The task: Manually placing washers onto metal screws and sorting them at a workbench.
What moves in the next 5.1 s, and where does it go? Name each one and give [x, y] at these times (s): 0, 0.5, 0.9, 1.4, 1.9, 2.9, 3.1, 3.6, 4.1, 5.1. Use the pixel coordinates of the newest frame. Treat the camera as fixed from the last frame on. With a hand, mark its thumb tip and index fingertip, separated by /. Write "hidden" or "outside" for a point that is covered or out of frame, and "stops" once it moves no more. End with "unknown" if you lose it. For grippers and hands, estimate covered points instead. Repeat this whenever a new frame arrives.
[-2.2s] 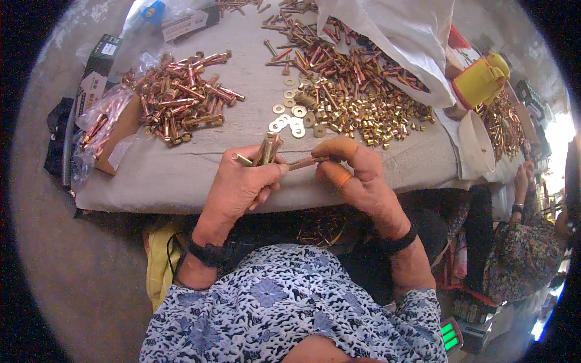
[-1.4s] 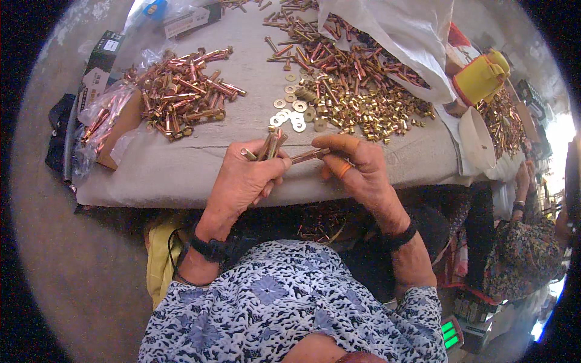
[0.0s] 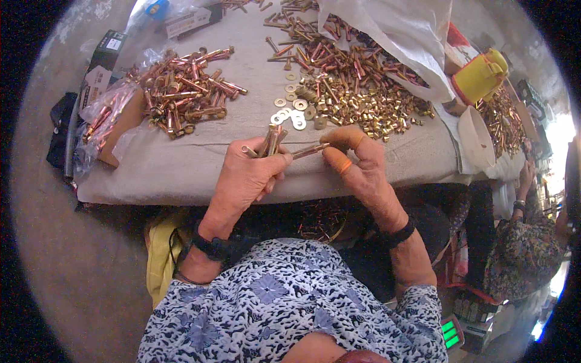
bunch of brass bolts: [269, 143] [272, 147] [271, 145] [265, 143] [138, 89] [263, 137] [259, 136] [257, 133] [258, 132] [279, 143]
brass bolt: hidden hidden hidden hidden hidden [284, 137] [282, 127] [281, 125] [279, 119] [303, 135]
flat brass washer: hidden hidden hidden hidden [293, 119] [288, 129] [284, 125] [286, 124] [281, 118] [308, 132]
left hand: [291, 157]/[286, 161] [292, 159]/[290, 162] [292, 158]/[290, 161] [287, 159]/[286, 162] [169, 69]/[174, 77] [289, 147]/[288, 148] [284, 141]/[286, 145] [280, 138]/[281, 146] [277, 137]/[281, 140] [296, 152]/[294, 151]
right hand: [329, 142]/[329, 146] [331, 146]/[333, 141] [336, 146]/[336, 145] [322, 146]/[325, 150] [298, 130]/[309, 130] [307, 143]/[302, 119] [343, 100]/[347, 84] [346, 92]/[352, 87] [364, 87]/[343, 72] [347, 99]/[342, 86]

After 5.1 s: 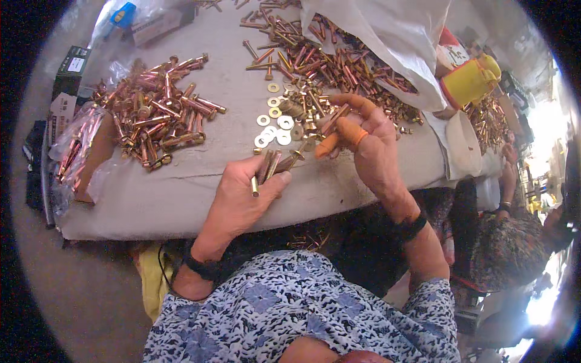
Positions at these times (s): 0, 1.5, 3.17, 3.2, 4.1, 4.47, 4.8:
bunch of brass bolts: [266, 169] [276, 174] [263, 166] [264, 166] [271, 170] stops
brass bolt: [291, 159] [301, 163] [295, 167] [296, 167] [303, 173] stops
copper-colored metal sleeve: [334, 119] [313, 153] [298, 165] [299, 165] [305, 172] stops
right hand: [340, 119]/[333, 101] [325, 161]/[318, 144] [333, 157]/[332, 147] [332, 157]/[332, 147] [333, 165]/[324, 154] [327, 169]/[324, 159] [326, 175]/[322, 163]

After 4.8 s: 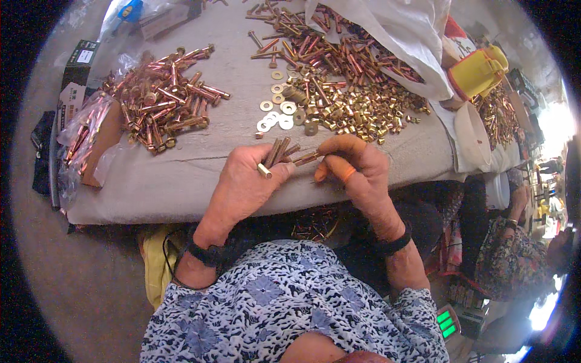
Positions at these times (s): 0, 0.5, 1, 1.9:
bunch of brass bolts: [275, 155] [274, 155] [280, 163] [289, 161]
brass bolt: [304, 160] [303, 161] [308, 166] [318, 166]
copper-colored metal sleeve: [306, 159] [305, 160] [310, 165] [320, 165]
right hand: [327, 159]/[323, 148] [327, 160]/[321, 151] [326, 158]/[326, 155] [333, 161]/[337, 155]

